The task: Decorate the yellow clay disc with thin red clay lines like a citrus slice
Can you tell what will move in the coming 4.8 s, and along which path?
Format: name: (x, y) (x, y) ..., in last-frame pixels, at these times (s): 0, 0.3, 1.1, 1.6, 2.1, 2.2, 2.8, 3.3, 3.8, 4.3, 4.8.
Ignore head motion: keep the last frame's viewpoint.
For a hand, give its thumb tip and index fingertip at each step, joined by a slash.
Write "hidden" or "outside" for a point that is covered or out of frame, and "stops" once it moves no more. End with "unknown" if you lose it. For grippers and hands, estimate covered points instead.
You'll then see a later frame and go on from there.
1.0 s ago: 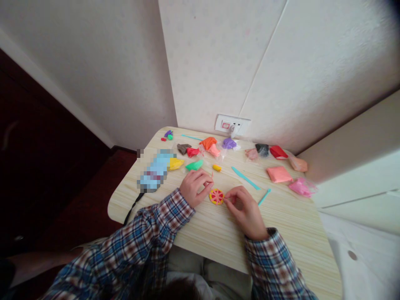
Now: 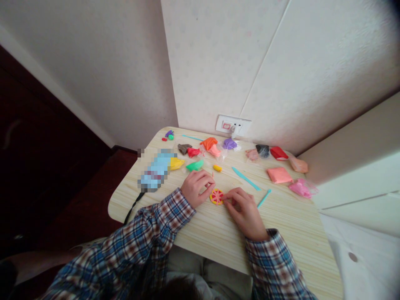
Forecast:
bag of green clay: (195, 166) (195, 166) (195, 166) (195, 166) (198, 167) (197, 167) (203, 174) (209, 183) (209, 186) stops
left hand: (214, 184)/(214, 187) (215, 184)/(214, 187) (213, 183)/(215, 185) (221, 210)/(223, 185) (205, 177)/(204, 163) (206, 174)/(202, 158) (208, 179)/(208, 167) (214, 190)/(213, 179) (215, 189)/(217, 182) (217, 192)/(218, 184) (217, 193)/(218, 183)
right hand: (224, 201)/(221, 201) (223, 199)/(221, 200) (224, 199)/(222, 199) (229, 197)/(228, 190) (220, 205)/(222, 191) (220, 205)/(222, 191) (231, 195)/(232, 187) (228, 187)/(226, 184) (225, 190)/(222, 187) (225, 190)/(225, 192) (231, 188)/(231, 192)

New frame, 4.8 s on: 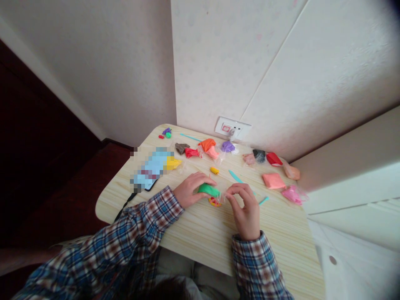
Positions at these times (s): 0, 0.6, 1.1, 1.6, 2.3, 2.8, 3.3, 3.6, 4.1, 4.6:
bag of green clay: (209, 190) (208, 187) (198, 174) (192, 168) stops
left hand: (214, 196)/(215, 187) (212, 192)/(214, 183) (199, 176)/(202, 169) (202, 181)/(207, 171) (218, 212)/(215, 191) (210, 205)/(219, 190) (216, 208)/(214, 190) (211, 206)/(217, 191) (216, 209)/(215, 191) (215, 208)/(216, 191)
right hand: (228, 192)/(228, 196) (254, 188)/(244, 192) (247, 190)/(243, 194) (242, 190)/(237, 191) (241, 190)/(239, 197) (235, 193)/(234, 194) (233, 194)/(232, 196) (232, 195)/(230, 198) (226, 197)/(221, 195) (227, 199)/(218, 194)

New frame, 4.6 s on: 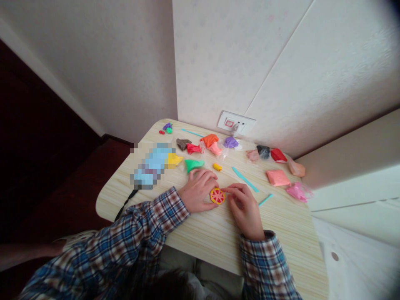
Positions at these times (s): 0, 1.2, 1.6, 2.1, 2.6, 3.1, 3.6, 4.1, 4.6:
right hand: (230, 196)/(220, 191) (237, 204)/(223, 189) (237, 203)/(223, 191) (231, 198)/(227, 196) (231, 198)/(228, 200) (229, 199)/(226, 201) (225, 202)/(222, 202) stops

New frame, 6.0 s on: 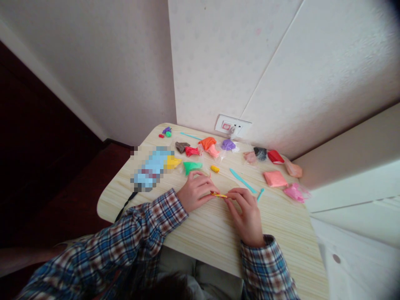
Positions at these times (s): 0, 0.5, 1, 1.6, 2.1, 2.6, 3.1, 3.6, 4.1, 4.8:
yellow and red clay citrus slice: (220, 196) (220, 194) (219, 197) (219, 200) (217, 195) (220, 199) (221, 200) (219, 196) (219, 196) (212, 216)
left hand: (216, 195)/(218, 193) (218, 193)/(220, 193) (217, 233)/(226, 202) (215, 235)/(226, 204) (216, 235)/(227, 203) (215, 231)/(227, 201) (217, 228)/(228, 200) (218, 208)/(226, 183) (218, 204)/(227, 188) (215, 221)/(223, 201)
right hand: (227, 199)/(225, 198) (232, 198)/(230, 198) (237, 196)/(232, 199) (251, 194)/(246, 196) (275, 196)/(268, 197) (279, 198)/(272, 198) (275, 197)/(268, 198) (269, 197)/(263, 198) (267, 197)/(261, 198) (266, 198)/(260, 199)

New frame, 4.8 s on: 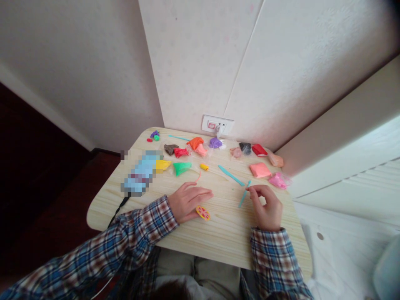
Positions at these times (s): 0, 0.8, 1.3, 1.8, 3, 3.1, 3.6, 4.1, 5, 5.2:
yellow and red clay citrus slice: (203, 212) (210, 217) (209, 214) (210, 219) (210, 217) (210, 217) (210, 218) (209, 218) (210, 212) (210, 211)
left hand: (206, 217)/(213, 197) (206, 237)/(216, 209) (205, 242)/(216, 207) (206, 250)/(217, 212) (209, 255)/(219, 211) (210, 255)/(221, 209) (212, 249)/(221, 209) (214, 235)/(224, 203) (213, 224)/(223, 198) (213, 222)/(223, 197)

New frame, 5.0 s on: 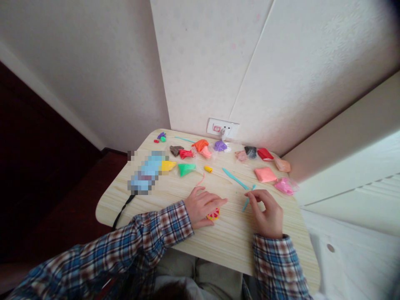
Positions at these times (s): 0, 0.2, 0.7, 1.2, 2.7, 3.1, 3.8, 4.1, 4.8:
yellow and red clay citrus slice: (213, 213) (212, 213) (212, 200) stops
bag of green clay: (186, 169) (186, 169) (186, 169) (194, 167) (206, 186) (207, 185) (205, 182) (201, 178) (196, 171)
left hand: (216, 226)/(226, 200) (215, 224)/(226, 199) (210, 189)/(213, 167) (196, 171)/(201, 155) (214, 192)/(218, 178) (215, 192)/(218, 178) (212, 188)/(216, 176) (208, 184)/(211, 171) (196, 174)/(201, 162)
right hand: (250, 195)/(246, 197) (250, 195)/(247, 198) (250, 195)/(246, 198) (247, 194)/(243, 197) (219, 187)/(220, 190) (225, 184)/(225, 187) (252, 176)/(245, 180) (251, 176)/(246, 181) (236, 181)/(234, 187)

